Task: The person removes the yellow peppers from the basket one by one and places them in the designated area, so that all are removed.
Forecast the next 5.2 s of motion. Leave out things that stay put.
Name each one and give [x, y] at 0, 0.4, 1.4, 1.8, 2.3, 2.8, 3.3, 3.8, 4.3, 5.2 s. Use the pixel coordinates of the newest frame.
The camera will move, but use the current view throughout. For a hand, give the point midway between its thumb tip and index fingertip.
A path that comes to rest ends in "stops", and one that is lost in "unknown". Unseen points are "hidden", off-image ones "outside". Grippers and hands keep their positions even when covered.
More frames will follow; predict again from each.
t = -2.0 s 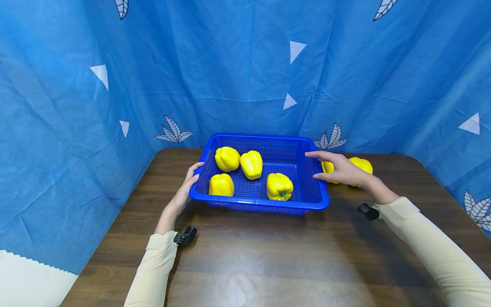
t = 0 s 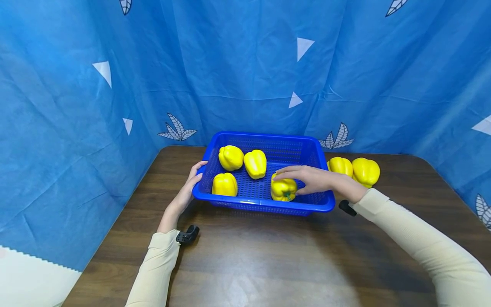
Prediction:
yellow bell pepper: [284, 188] [284, 188] [285, 190] [284, 190] [284, 189] [287, 177] [290, 167] [305, 154] [324, 154] [361, 159]
right hand: [286, 188] [281, 191] [285, 189] [281, 192] [281, 191] [285, 178] [291, 166] [309, 152] [329, 151] [370, 154]

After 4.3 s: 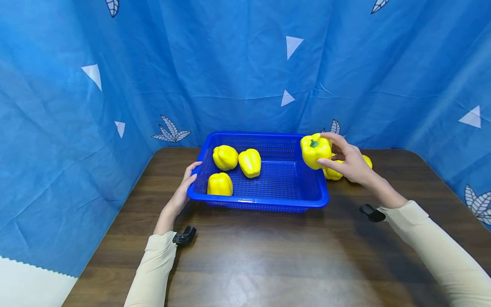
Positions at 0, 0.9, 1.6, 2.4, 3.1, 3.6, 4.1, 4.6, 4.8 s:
yellow bell pepper: [316, 151] [353, 155] [376, 156] [388, 165] [389, 172] [386, 172] stops
right hand: [322, 148] [361, 149] [385, 149] [400, 158] [401, 162] [398, 161] [396, 163] stops

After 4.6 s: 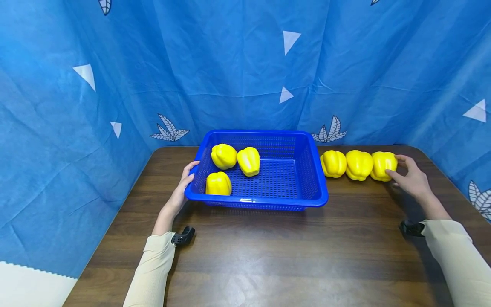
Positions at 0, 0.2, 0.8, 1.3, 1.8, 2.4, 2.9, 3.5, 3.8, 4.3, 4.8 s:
right hand: [397, 163] [398, 164] [398, 164] [388, 159] [387, 163] [386, 165] [389, 163] [388, 157] [382, 151] [362, 146] [343, 142]

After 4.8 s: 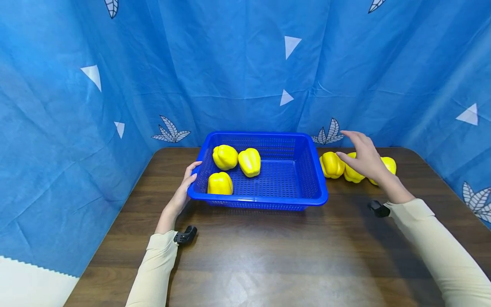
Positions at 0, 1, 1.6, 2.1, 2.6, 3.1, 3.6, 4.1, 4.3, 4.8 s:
right hand: [342, 143] [302, 140] [287, 140] [276, 134] [261, 138] [249, 152] [240, 161] [231, 173] [229, 177] [223, 182]

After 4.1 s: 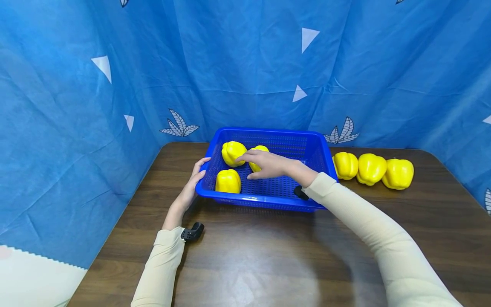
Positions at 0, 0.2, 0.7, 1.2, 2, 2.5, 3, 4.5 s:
yellow bell pepper: [228, 182] [228, 182] [228, 182] [227, 182] [240, 185] [250, 184] [255, 179] [276, 164]
right hand: [240, 171] [238, 175] [232, 180] [222, 183] [234, 190] [245, 190] [249, 183] [269, 165]

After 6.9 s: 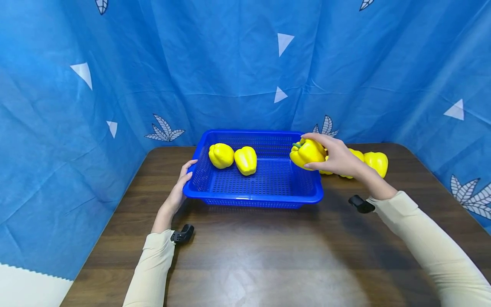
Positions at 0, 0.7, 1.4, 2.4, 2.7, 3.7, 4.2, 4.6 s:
yellow bell pepper: [308, 154] [325, 153] [335, 163] [332, 183] stops
right hand: [305, 152] [325, 148] [336, 159] [333, 177] [335, 175] [340, 174] stops

